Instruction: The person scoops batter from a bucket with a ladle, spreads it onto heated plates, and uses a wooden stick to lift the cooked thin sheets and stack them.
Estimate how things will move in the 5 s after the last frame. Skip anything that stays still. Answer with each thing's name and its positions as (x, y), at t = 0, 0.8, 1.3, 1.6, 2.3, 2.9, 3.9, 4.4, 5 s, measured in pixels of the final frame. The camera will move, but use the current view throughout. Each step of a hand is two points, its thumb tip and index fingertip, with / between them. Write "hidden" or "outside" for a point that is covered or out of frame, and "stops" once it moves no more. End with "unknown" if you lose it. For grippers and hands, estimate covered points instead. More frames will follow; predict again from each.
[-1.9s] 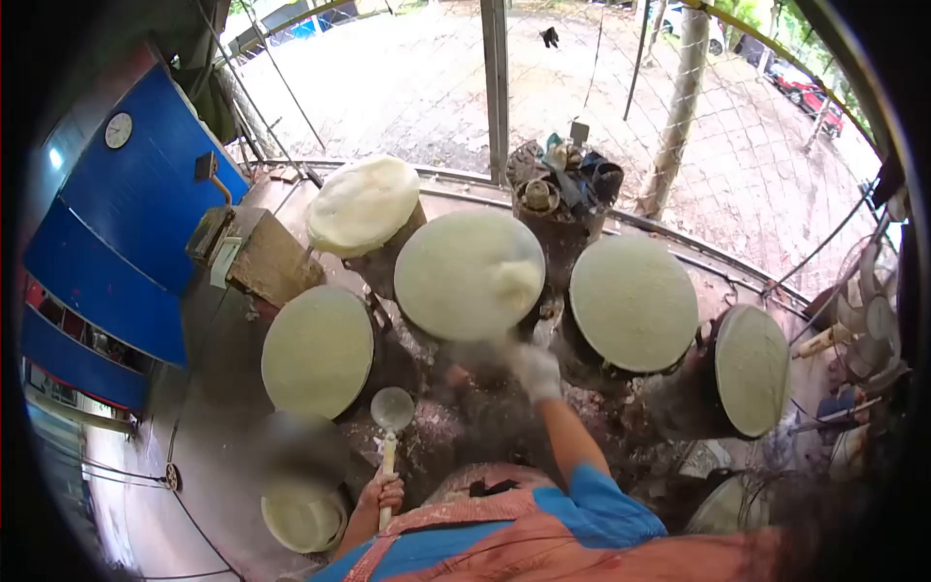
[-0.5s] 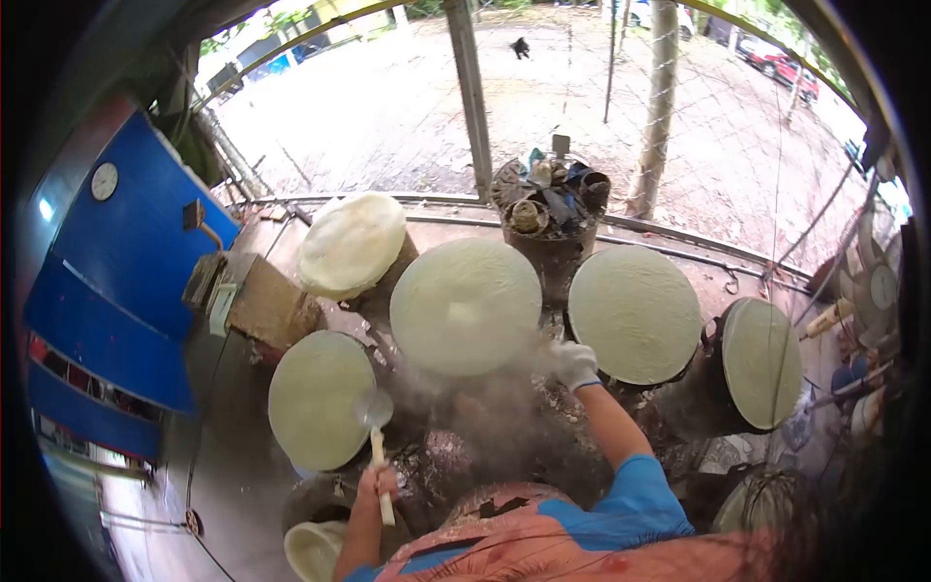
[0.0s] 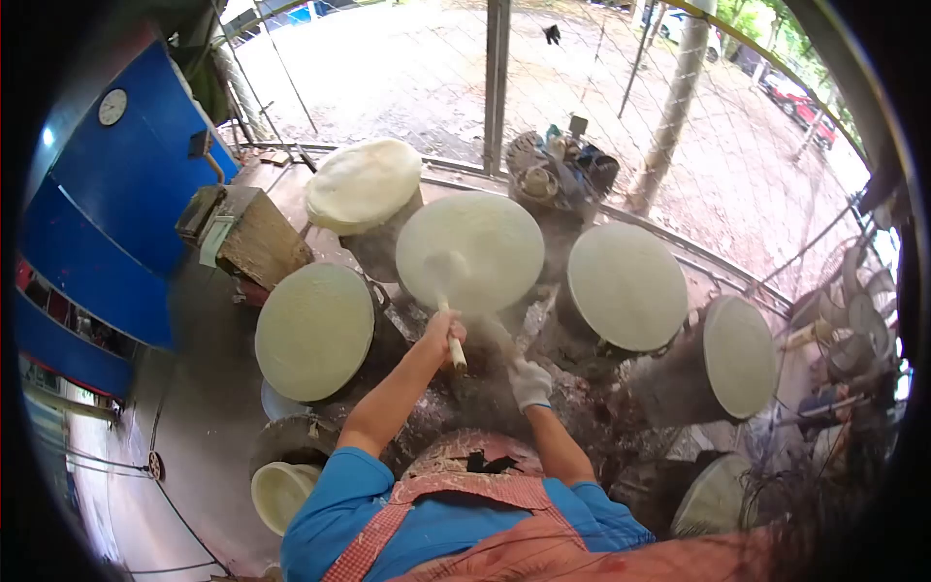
metal ladle with pale handle: (448, 306) (570, 451) (672, 472) (716, 499) (711, 489) (725, 457) (607, 450) (543, 390) (636, 408)
long flat wooden stick: (495, 335) (630, 455) (695, 539) (691, 550) (694, 534) (697, 531) (713, 387) (699, 296) (873, 375)
thin round batter sheet: (739, 356) (739, 356) (739, 356) (739, 356) (739, 356) (739, 356) (739, 356) (739, 356) (808, 379)
left hand: (450, 313)/(442, 314) (553, 453)/(572, 460) (661, 482)/(656, 477) (707, 508)/(704, 508) (705, 499)/(703, 496) (706, 457)/(712, 462) (597, 454)/(607, 458) (519, 398)/(511, 398) (626, 410)/(619, 407)
right hand: (515, 368)/(522, 366) (612, 516)/(624, 517) (655, 563)/(661, 565) (643, 577)/(650, 577) (652, 561)/(646, 565) (656, 554)/(650, 558) (697, 452)/(705, 454) (709, 340)/(715, 342) (848, 391)/(843, 394)

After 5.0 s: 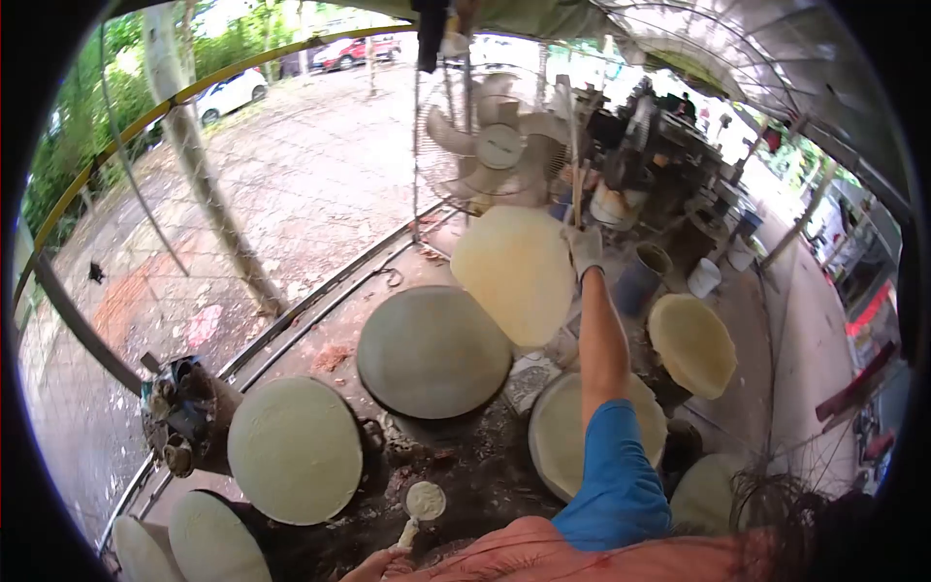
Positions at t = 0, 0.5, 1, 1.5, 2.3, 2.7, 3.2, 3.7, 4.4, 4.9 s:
metal ladle with pale handle: (410, 531) (504, 506) (507, 518) (396, 570) outside hidden hidden hidden hidden (398, 521)
long flat wooden stick: (576, 175) (748, 333) (711, 328) (647, 449) outside hidden hidden hidden outside (526, 461)
thin round batter sheet: (514, 274) (698, 329) (689, 343) stops
left hand: (407, 542)/(399, 551) (529, 507)/(523, 515) (496, 532)/(496, 544) outside outside unknown
right hand: (565, 227)/(564, 236) (743, 341)/(741, 345) (693, 361)/(698, 364) (466, 325)/(475, 331) outside unknown

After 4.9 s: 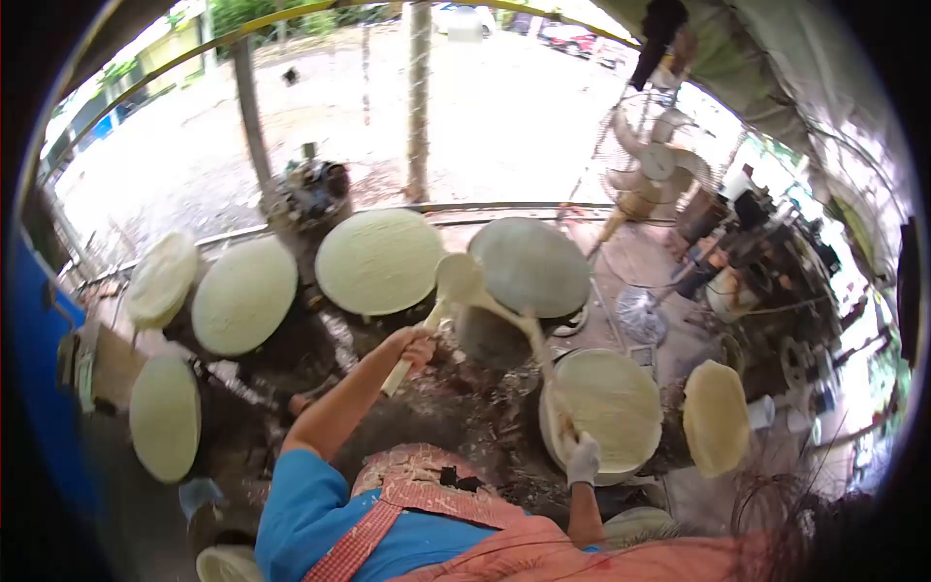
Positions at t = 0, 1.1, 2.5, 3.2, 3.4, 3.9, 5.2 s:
metal ladle with pale handle: (432, 320) (492, 219) (413, 279) (387, 290) (387, 294) (365, 294) (364, 283)
long flat wooden stick: (544, 364) (541, 247) (529, 260) (531, 239) (530, 284) (549, 320) (515, 314)
left hand: (428, 330)/(435, 334) (469, 242)/(478, 225) (413, 304)/(408, 293) (392, 314)/(386, 300) (392, 316)/(384, 305) (363, 317)/(359, 306) (347, 307)/(356, 298)
right hand: (558, 436)/(569, 431) (543, 283)/(549, 285) (558, 291)/(553, 293) (558, 266)/(555, 268) (566, 300)/(565, 302) (588, 350)/(584, 350) (506, 339)/(514, 346)

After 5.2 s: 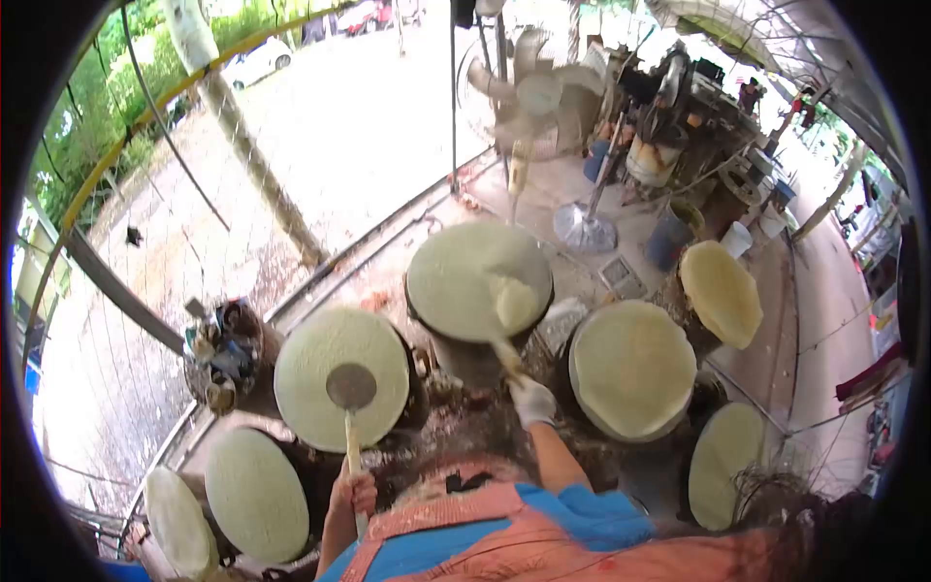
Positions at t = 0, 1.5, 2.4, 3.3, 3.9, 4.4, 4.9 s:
metal ladle with pale handle: (352, 436) (357, 403) (423, 334) (462, 466) (510, 450) (556, 448) (501, 526)
long flat wooden stick: (503, 346) (545, 275) (498, 335) (552, 386) (799, 220) (769, 333) (714, 471)
thin round batter sheet: (633, 368) (633, 368) (633, 368) (633, 368) (718, 259) (720, 292) (720, 292)
left hand: (359, 472)/(358, 455) (358, 423)/(348, 435) (436, 345)/(432, 356) (452, 477)/(444, 489) (505, 461)/(499, 476) (555, 439)/(553, 453) (486, 532)/(491, 546)
right hand: (513, 376)/(522, 375) (541, 309)/(543, 308) (522, 389)/(529, 387) (611, 422)/(618, 413) (783, 263)/(783, 263) (740, 330)/(738, 330) (711, 338)/(720, 332)

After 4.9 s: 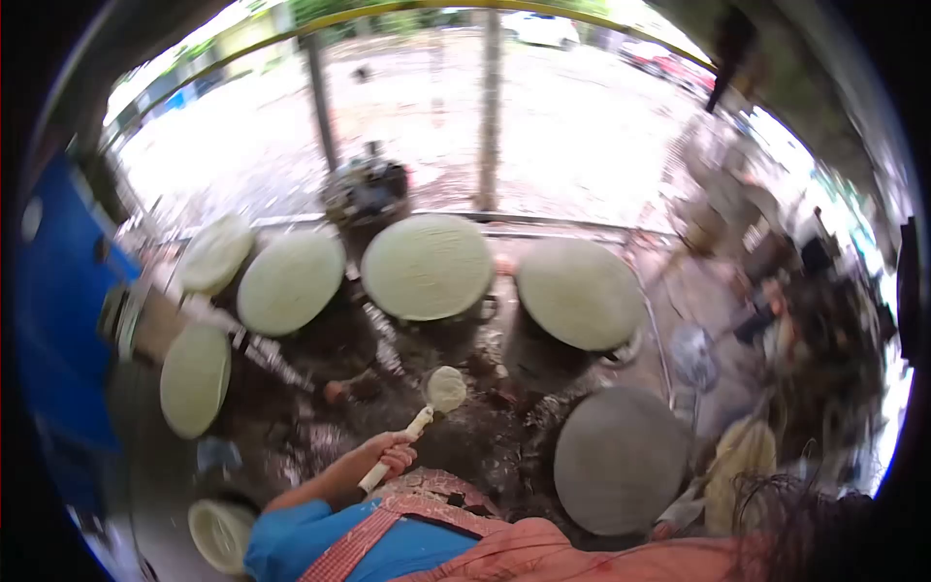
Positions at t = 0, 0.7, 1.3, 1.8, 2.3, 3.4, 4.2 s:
metal ladle with pale handle: (416, 426) (224, 569) (221, 571) hidden (135, 533) (644, 435) (539, 401)
long flat wooden stick: outside (206, 486) (228, 546) (81, 491) (173, 515) (632, 524) (639, 473)
left hand: (402, 419)/(393, 430) outside/(237, 570) (220, 567)/(223, 572) unknown
right hand: (700, 480)/(711, 486) (244, 477)/(245, 465) (238, 546)/(243, 532) (125, 510)/(118, 493) (221, 544)/(223, 532) (591, 559)/(601, 558) (607, 497)/(607, 499)

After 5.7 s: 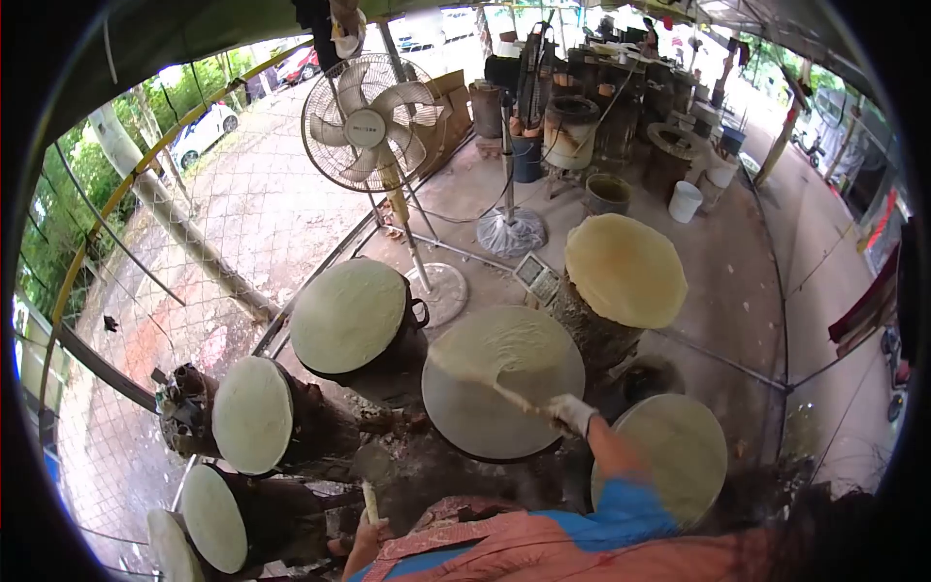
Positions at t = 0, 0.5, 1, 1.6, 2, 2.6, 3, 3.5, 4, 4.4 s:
metal ladle with pale handle: (370, 498) (365, 517) (347, 527) (324, 530) (315, 535) (358, 527) (353, 526) (337, 519) (354, 477) (431, 432)
long flat wooden stick: (498, 388) (504, 412) (540, 443) (491, 480) (508, 462) (506, 458) (579, 362) (500, 432) (531, 422) (548, 437)
left hand: (387, 523)/(376, 505) (384, 537)/(372, 524) (363, 548)/(355, 533) (328, 551)/(327, 533) (320, 559)/(322, 544) (357, 541)/(349, 547) (353, 544)/(351, 548) (335, 533)/(329, 540) (350, 493)/(341, 502) (440, 446)/(436, 438)
right hand: (543, 407)/(543, 410) (554, 413)/(554, 414) (593, 455)/(593, 457) (491, 522)/(502, 521) (509, 504)/(518, 506) (523, 491)/(534, 485) (563, 412)/(565, 413) (507, 477)/(508, 474) (553, 458)/(559, 455) (543, 495)/(553, 494)

